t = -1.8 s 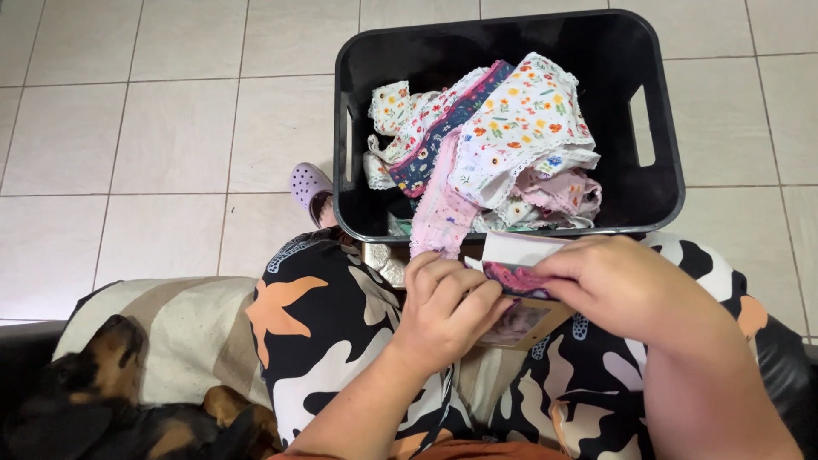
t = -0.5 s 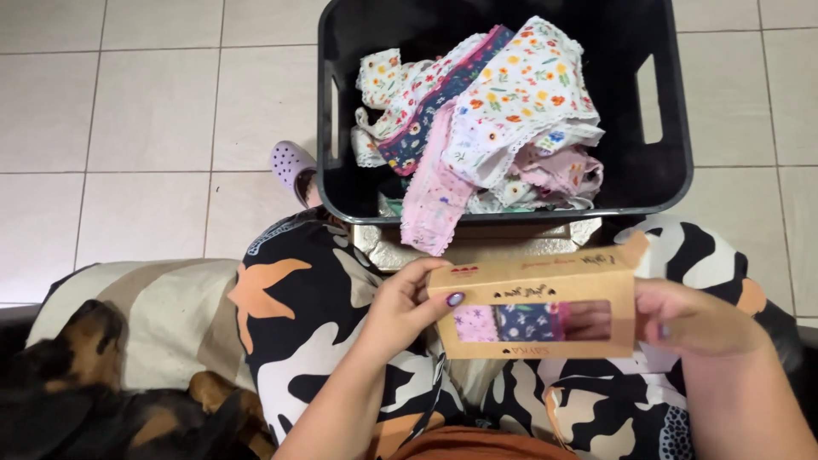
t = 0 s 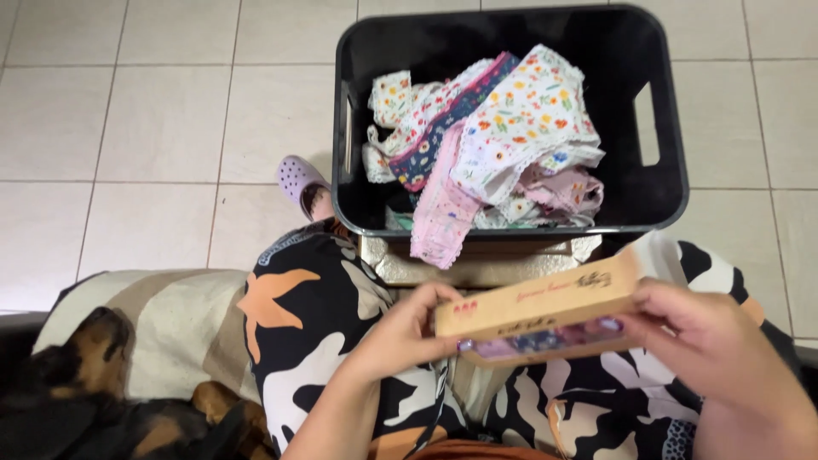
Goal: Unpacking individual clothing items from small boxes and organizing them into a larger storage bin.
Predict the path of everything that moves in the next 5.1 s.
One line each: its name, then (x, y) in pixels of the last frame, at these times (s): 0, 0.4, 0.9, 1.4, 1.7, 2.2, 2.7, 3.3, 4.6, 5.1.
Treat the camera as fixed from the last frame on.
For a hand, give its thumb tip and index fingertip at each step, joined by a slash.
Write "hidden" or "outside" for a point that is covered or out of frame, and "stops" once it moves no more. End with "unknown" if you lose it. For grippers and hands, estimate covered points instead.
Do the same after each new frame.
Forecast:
brown cardboard box with window: (543, 313) (509, 294) (504, 286) stops
white floral underwear: (524, 121) (524, 121) (524, 121) (537, 116) (539, 149) (583, 131) (603, 156) (539, 143) (543, 134) (491, 98)
navy floral underwear with magenta trim: (539, 340) (521, 320) (500, 298) stops
left hand: (461, 342)/(466, 309) (433, 340)/(444, 306) (441, 207)/(441, 200) (485, 168)/(485, 151) (493, 207)/(479, 205) (541, 130)/(496, 123) (559, 162)/(606, 107) (522, 79)/(526, 63) (516, 119)/(569, 15) (409, 25)/outside
right hand: (623, 327)/(601, 315) (519, 315)/(488, 302) (606, 120)/(587, 104) (570, 137)/(572, 85) (594, 106)/(591, 95) (634, 123)/(633, 104) (615, 122)/(618, 121) (591, 153)/(593, 140) (585, 155)/(606, 84) (555, 170)/(583, 177)

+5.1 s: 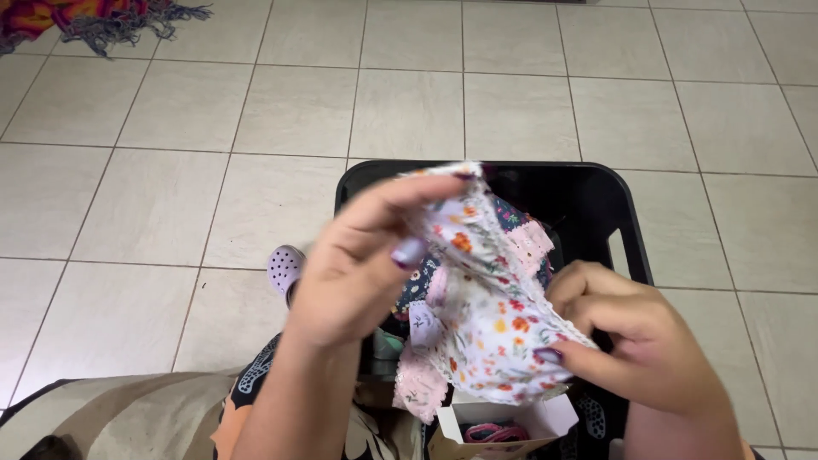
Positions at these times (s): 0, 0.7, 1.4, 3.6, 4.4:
white floral underwear: (492, 300) (428, 209) (384, 203) outside outside
left hand: (420, 251)/(449, 188) (248, 195)/(189, 135) (89, 297)/(105, 221) outside outside
right hand: (550, 343)/(577, 350) (626, 245)/(616, 229) (615, 234)/(614, 217) outside outside

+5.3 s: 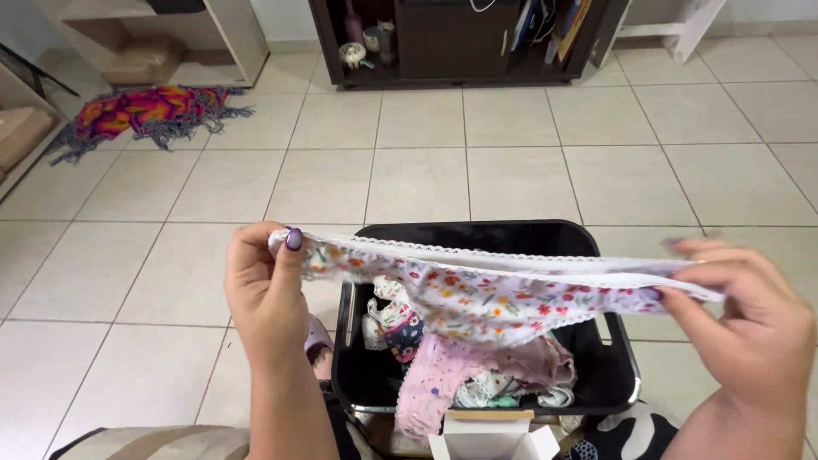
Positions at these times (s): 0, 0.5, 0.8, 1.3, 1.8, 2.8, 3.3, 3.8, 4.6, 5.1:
white floral underwear: (492, 291) (542, 288) (524, 270) (501, 287) (508, 381) (535, 330) (547, 326) (547, 330) (540, 360) (543, 331)
left hand: (292, 238)/(286, 239) (339, 270)/(343, 272) (484, 335)/(479, 245) (458, 273)/(452, 292) (522, 342)/(513, 335) (512, 389)/(455, 360) (524, 368)/(489, 356) (491, 333)/(491, 325) (528, 371)/(519, 360) (506, 341)/(500, 320)
right hand: (662, 284)/(674, 275) (730, 234)/(747, 206) (544, 181)/(554, 154) (645, 215)/(640, 178) (530, 355)/(510, 307) (572, 332)/(562, 318) (554, 348)/(562, 334) (545, 359)/(588, 354) (558, 394)/(593, 394) (569, 338)/(582, 318)

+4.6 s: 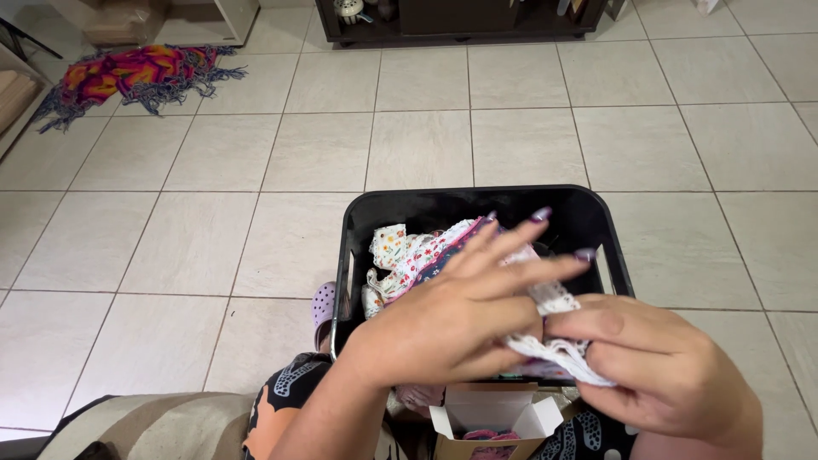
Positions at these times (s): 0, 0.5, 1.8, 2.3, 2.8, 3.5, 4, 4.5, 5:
white floral underwear: (552, 339) (556, 308) (563, 321) (546, 331) (550, 319) (519, 304) (548, 307) (534, 313) (544, 262)
left hand: (540, 351)/(529, 338) (515, 318)/(509, 296) (552, 341)/(513, 316) (555, 322)/(552, 293) (534, 289)/(524, 249) (497, 267)/(531, 239) (527, 335)/(516, 317) (522, 301)/(516, 264) (540, 273)/(531, 226)
right hand: (571, 374)/(608, 375) (583, 314)/(599, 293) (570, 317)/(585, 289) (585, 319)/(598, 304) (576, 304)/(567, 276) (542, 376)/(538, 365) (576, 310)/(589, 290) (562, 312)/(565, 267) (570, 267)/(591, 242)

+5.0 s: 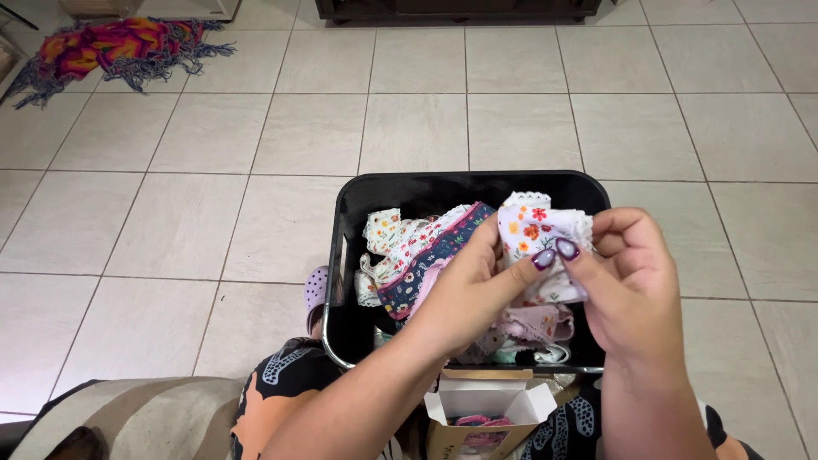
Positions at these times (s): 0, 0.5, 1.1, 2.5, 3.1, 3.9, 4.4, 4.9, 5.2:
brown cardboard box with window: (486, 418) (486, 418) outside (483, 449) (493, 437) (498, 434) (506, 433) (496, 442) (493, 437)
white floral underwear: (543, 249) (544, 279) (486, 402) (482, 406) (497, 405) (502, 427) (506, 428) (500, 442) (498, 436)
navy floral underwear with magenta trim: (482, 424) (482, 424) outside (488, 452) (488, 445) hidden hidden hidden hidden
left hand: (539, 260)/(530, 212) (533, 280)/(532, 250) (474, 433)/(453, 380) (469, 424)/(471, 418) (477, 418)/(477, 418) outside/(474, 456) (473, 440)/(475, 431) (473, 440)/(470, 439) (473, 437)/(471, 436)
right hand: (569, 254)/(592, 229) (582, 282)/(585, 251) (529, 390)/(523, 387) (506, 396)/(485, 404) (544, 424)/(527, 423) (549, 438)/(544, 411) (552, 418)/(563, 373) (529, 434)/(507, 415) (520, 428)/(503, 413)

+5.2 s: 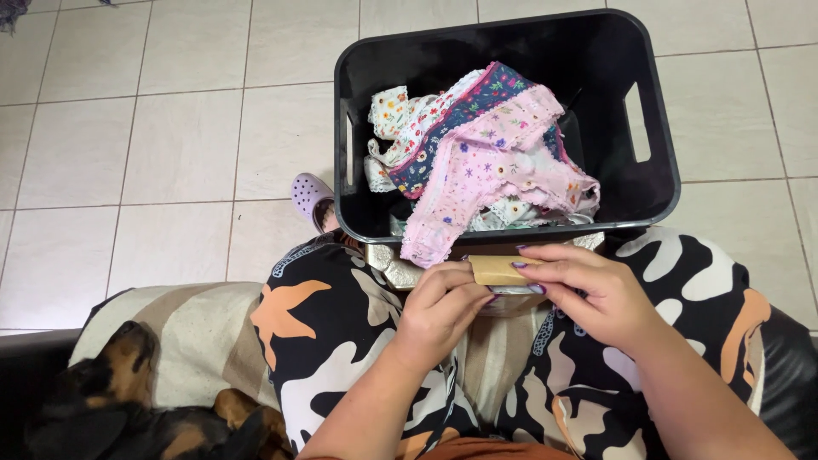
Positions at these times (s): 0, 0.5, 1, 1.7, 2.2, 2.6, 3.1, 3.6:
left hand: (489, 292)/(487, 292) (481, 282)/(486, 274) (484, 282)/(489, 271) (478, 286)/(488, 275) (474, 289)/(483, 277) (472, 294)/(489, 284) (475, 292)/(486, 280) (481, 297)/(492, 285)
right hand: (536, 283)/(519, 270) (551, 285)/(524, 273) (546, 286)/(521, 269) (568, 292)/(537, 278) (564, 302)/(536, 287) (563, 304)/(536, 287) (559, 300)/(529, 285) (548, 297)/(521, 284)

